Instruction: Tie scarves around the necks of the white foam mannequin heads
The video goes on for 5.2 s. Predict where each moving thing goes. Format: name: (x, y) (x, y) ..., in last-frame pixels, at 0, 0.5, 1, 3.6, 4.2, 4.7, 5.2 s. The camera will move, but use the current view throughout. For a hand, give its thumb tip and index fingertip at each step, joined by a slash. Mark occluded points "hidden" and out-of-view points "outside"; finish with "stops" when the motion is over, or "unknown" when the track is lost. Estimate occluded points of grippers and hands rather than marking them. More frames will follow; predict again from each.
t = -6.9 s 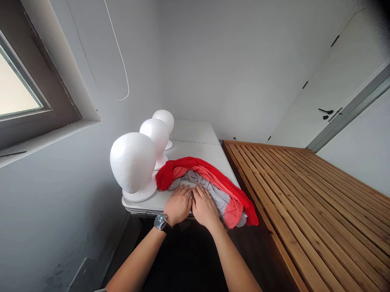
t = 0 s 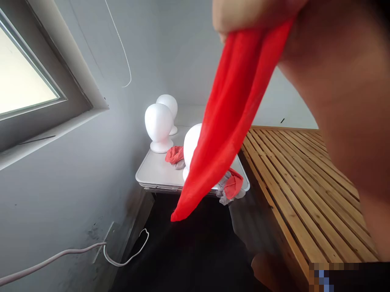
red scarf: hidden hidden (243, 105) (186, 184) (181, 183) (175, 180) (180, 184)

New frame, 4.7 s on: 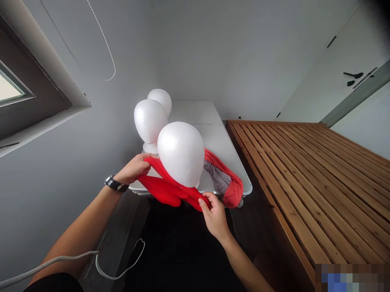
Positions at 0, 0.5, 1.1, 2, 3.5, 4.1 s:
white foam mannequin head: (181, 155) (181, 155) (180, 159) (242, 99) (222, 110) (222, 111)
red scarf: (171, 190) (175, 198) (193, 210) (200, 132) (203, 121) (203, 121)
left hand: (153, 166)/(156, 164) (159, 217)/(159, 221) outside (174, 128)/(169, 128) unknown
right hand: (200, 197)/(200, 197) (194, 187)/(212, 162) (168, 170)/(185, 134) (227, 112)/(251, 78) (223, 116)/(236, 104) (233, 202)/(231, 189)

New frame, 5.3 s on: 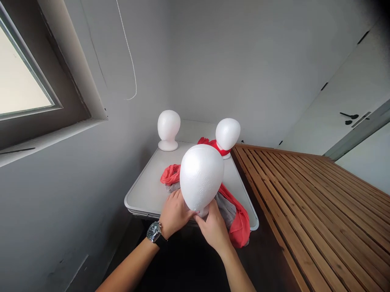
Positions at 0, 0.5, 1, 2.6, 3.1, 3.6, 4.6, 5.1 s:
coral pink scarf: (232, 202) (226, 196) (214, 133) (264, 73) (300, 70) (215, 139) (214, 220) (185, 224)
left hand: (194, 209)/(191, 194) (173, 172)/(170, 175) (220, 103)/(211, 107) unknown
right hand: (197, 215)/(204, 194) (217, 229)/(230, 208) (270, 227)/(299, 211) (325, 90)/(293, 98) (317, 80)/(276, 110) (277, 172)/(265, 178) (219, 205)/(220, 206) (196, 216)/(197, 207)

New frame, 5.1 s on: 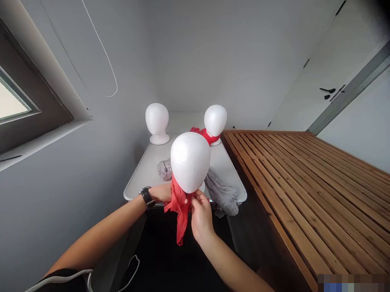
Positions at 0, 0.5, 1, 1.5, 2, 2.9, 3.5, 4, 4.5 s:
white foam mannequin head: (190, 163) (190, 163) (190, 163) (190, 163) (184, 163) (186, 163) (185, 165) (236, 132) (220, 134)
coral pink scarf: (180, 203) (181, 200) (189, 201) (181, 205) (184, 200) (172, 192) (187, 196) (212, 164) (208, 153)
left hand: (190, 205)/(188, 202) (190, 204)/(194, 200) (185, 185)/(179, 189) (185, 188)/(180, 198) (192, 214)/(191, 223) (151, 206)/(145, 219) (213, 219)/(211, 226) (188, 186)/(184, 193) (191, 143)/(188, 147)
right hand: (189, 195)/(190, 188) (181, 200)/(182, 196) (197, 195)/(193, 192) (202, 181)/(208, 174) (177, 166)/(191, 137) (177, 166)/(192, 138) (177, 167)/(191, 138) (229, 133)/(253, 108) (215, 133)/(230, 115)

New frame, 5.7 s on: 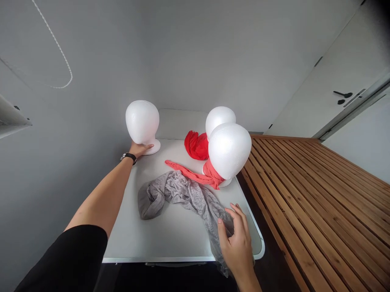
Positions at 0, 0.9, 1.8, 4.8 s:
white foam mannequin head: hidden (182, 229) (175, 246) (175, 246)
light gray scarf: (190, 193) (190, 193) (211, 211) (322, 196)

